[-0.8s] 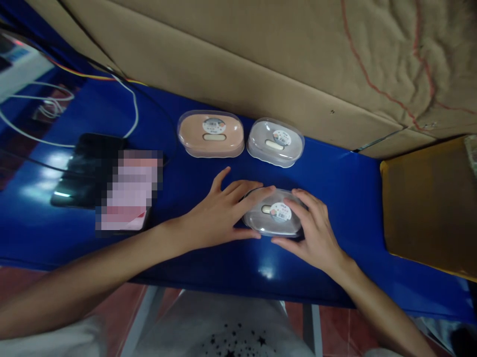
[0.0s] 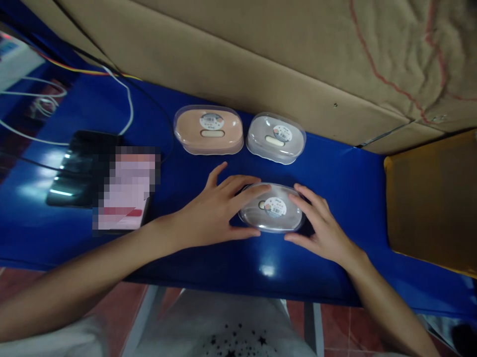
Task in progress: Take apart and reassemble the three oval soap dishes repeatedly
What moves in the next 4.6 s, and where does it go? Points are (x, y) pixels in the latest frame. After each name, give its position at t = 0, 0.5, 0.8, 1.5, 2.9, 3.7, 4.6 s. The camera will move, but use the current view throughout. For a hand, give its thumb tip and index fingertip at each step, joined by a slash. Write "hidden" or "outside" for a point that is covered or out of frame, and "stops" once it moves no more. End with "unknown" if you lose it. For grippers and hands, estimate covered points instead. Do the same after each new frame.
clear oval lid with sticker: (209, 127) (209, 127) (209, 127) (209, 127) (209, 127) (208, 128) (215, 146)
peach slotted soap dish insert: (210, 133) (210, 133) (210, 133) (210, 133) (210, 133) (209, 135) (216, 152)
clear oval lid with sticker: (271, 207) (270, 207) (269, 207) (268, 210) (336, 159) (339, 159) (341, 159)
grey slotted soap dish insert: (271, 210) (269, 210) (268, 210) (267, 212) (334, 163) stops
left hand: (258, 229)/(270, 188) (255, 229)/(270, 187) (254, 232)/(269, 188) (246, 228)/(272, 191) (246, 196)/(261, 177) (236, 170)/(242, 142) (219, 161)/(218, 138)
right hand: (286, 233)/(291, 194) (286, 233)/(289, 194) (284, 232)/(288, 196) (281, 237)/(281, 206) (342, 185)/(351, 159) (332, 183)/(338, 164) (324, 196)/(324, 182)

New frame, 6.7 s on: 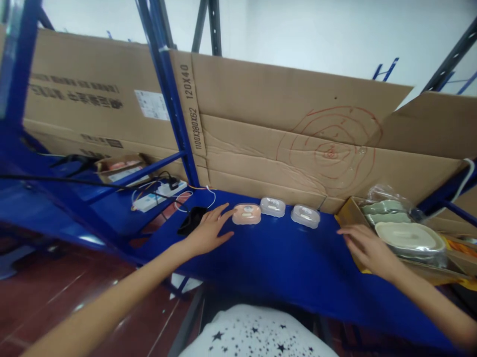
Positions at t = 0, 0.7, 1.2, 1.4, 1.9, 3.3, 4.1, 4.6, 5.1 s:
clear oval lid with sticker: (247, 212) (251, 211) (251, 213) (246, 213) (244, 198) (247, 202) stops
peach slotted soap dish insert: (247, 215) (250, 214) (250, 218) (248, 220) (248, 220) (255, 230) (257, 231) (258, 229) (256, 225)
cream oval soap dish base: hidden hidden hidden hidden (248, 220) (257, 222) (262, 216) (265, 211) (265, 209)
left hand: (231, 231)/(236, 211) (251, 222)/(249, 202) (249, 222)/(249, 202) (248, 223)/(246, 205) (245, 206)/(246, 193) (260, 234)/(259, 213) (262, 232)/(259, 217) (264, 229)/(260, 217) (260, 230)/(258, 214)
right hand: (342, 239)/(335, 234) (293, 225)/(289, 223) (284, 234)/(279, 231) (284, 234)/(280, 233) (284, 235)/(279, 232) (278, 244)/(271, 238) (282, 241)/(274, 234) (281, 242)/(273, 230) (280, 244)/(273, 240)

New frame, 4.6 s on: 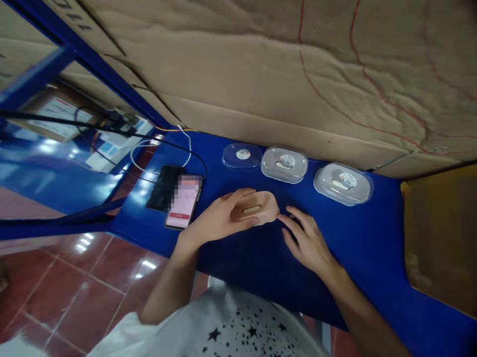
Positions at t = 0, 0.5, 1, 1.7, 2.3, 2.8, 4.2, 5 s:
peach slotted soap dish insert: (253, 208) (249, 203) (240, 181) stops
cream oval soap dish base: (252, 210) (243, 225) (243, 225) (237, 226) (230, 221) stops
grey slotted soap dish insert: (284, 167) (284, 167) (284, 167) (281, 170) (291, 207) (283, 206) (282, 190) (285, 192)
cream oval soap dish base: hidden hidden hidden hidden (289, 206) (281, 210) (284, 224) (287, 230)
left hand: (257, 220)/(256, 191) (252, 219)/(253, 188) (242, 197)/(247, 175) (250, 225)/(256, 203) (280, 229)/(288, 218) (278, 225)/(280, 224) (279, 242)/(282, 243) (277, 248)/(276, 248)
right hand: (287, 230)/(277, 215) (286, 232)/(276, 225) (273, 241)/(262, 229) (284, 182)/(282, 165) (284, 180)/(283, 163) (290, 226)/(284, 208) (290, 206)/(287, 195) (331, 195)/(331, 168)

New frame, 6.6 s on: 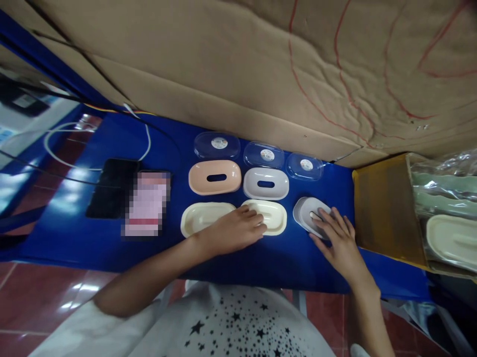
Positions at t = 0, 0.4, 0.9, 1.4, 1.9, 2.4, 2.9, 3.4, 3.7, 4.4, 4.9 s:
peach slotted soap dish insert: (215, 178) (215, 178) (215, 178) (215, 178) (215, 178) (215, 178) (215, 178) (217, 178) (210, 203) (216, 221) (214, 221)
grey slotted soap dish insert: (315, 216) (313, 228) (314, 195) (309, 194) stops
cream oval soap dish base: (314, 219) (314, 219) (314, 219) (308, 229) (308, 226) (308, 226) (310, 227) (314, 228) stops
left hand: (261, 234)/(259, 232) (260, 233)/(258, 233) (262, 233)/(260, 233) (262, 232)/(261, 233) (225, 223)/(229, 207) (208, 230)/(199, 204) (218, 210)/(216, 188) (222, 192)/(217, 163) (215, 221)/(209, 186) (213, 240)/(216, 207) (224, 170)/(226, 143)
right hand: (315, 236)/(310, 220) (314, 248)/(310, 229) (316, 209)/(314, 196) (306, 236)/(303, 222) (305, 238)/(298, 228) (304, 234)/(300, 222) (308, 234)/(308, 221) (286, 234)/(281, 222) (262, 242)/(252, 231) (258, 243)/(248, 233) (264, 242)/(253, 236)

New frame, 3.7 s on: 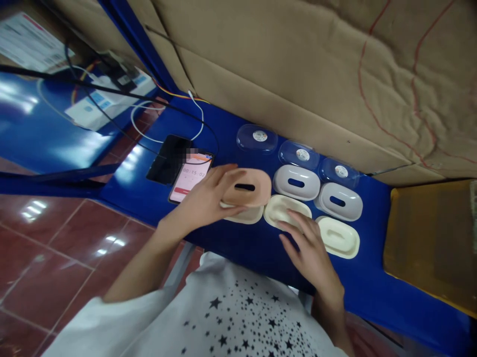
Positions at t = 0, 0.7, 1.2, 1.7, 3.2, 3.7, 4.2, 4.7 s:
clear oval lid with sticker: (257, 139) (257, 139) (259, 140) (254, 155) (253, 174) (247, 158) stops
peach slotted soap dish insert: (245, 187) (245, 206) (243, 205) (243, 205) (253, 178) (247, 161) stops
grey slotted soap dish insert: (297, 183) (297, 183) (297, 183) (297, 183) (297, 183) (297, 183) (295, 188) (291, 210)
cream oval soap dish base: (288, 212) (288, 212) (288, 212) (288, 212) (288, 212) (288, 212) (293, 221) (292, 221)
left hand: (245, 205)/(248, 172) (239, 222)/(248, 193) (260, 161)/(267, 136) (255, 176)/(261, 150) (260, 190)/(263, 168) (288, 216)/(302, 194) (288, 200)/(300, 170) (283, 225)/(298, 201)
right hand: (284, 236)/(277, 222) (280, 236)/(272, 224) (285, 237)/(277, 228) (284, 240)/(276, 232) (279, 242)/(271, 234) (301, 231)/(296, 222) (305, 238)/(307, 224) (321, 234)/(327, 212)

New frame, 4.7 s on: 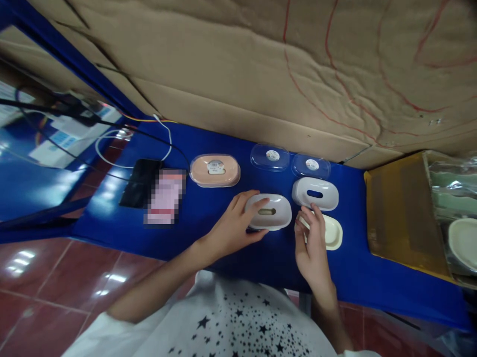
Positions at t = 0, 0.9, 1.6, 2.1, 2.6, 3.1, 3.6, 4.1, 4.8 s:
clear oval lid with sticker: (270, 158) (270, 158) (271, 175) (264, 217) (267, 215) (266, 215) (269, 180) (263, 167) (263, 167)
grey slotted soap dish insert: (268, 211) (264, 216) (263, 216) (264, 220) (267, 218) (266, 218) (269, 183) (262, 170) (262, 170)
cream oval soap dish base: (321, 231) (321, 231) (321, 231) (321, 231) (321, 231) (321, 231) (317, 229) (313, 227) (278, 217)
left hand: (262, 227)/(270, 201) (264, 224)/(268, 196) (271, 195)/(267, 159) (265, 237)/(263, 202) (271, 235)/(269, 201) (268, 235)/(267, 202) (268, 194)/(272, 172) (247, 200)/(247, 173) (269, 230)/(281, 205)
right hand: (299, 229)/(300, 207) (275, 237)/(274, 214) (275, 246)/(271, 227) (288, 231)/(289, 210) (284, 232)/(286, 210) (283, 231)/(286, 209) (309, 235)/(316, 213) (333, 237)/(341, 221) (313, 210)/(320, 187)

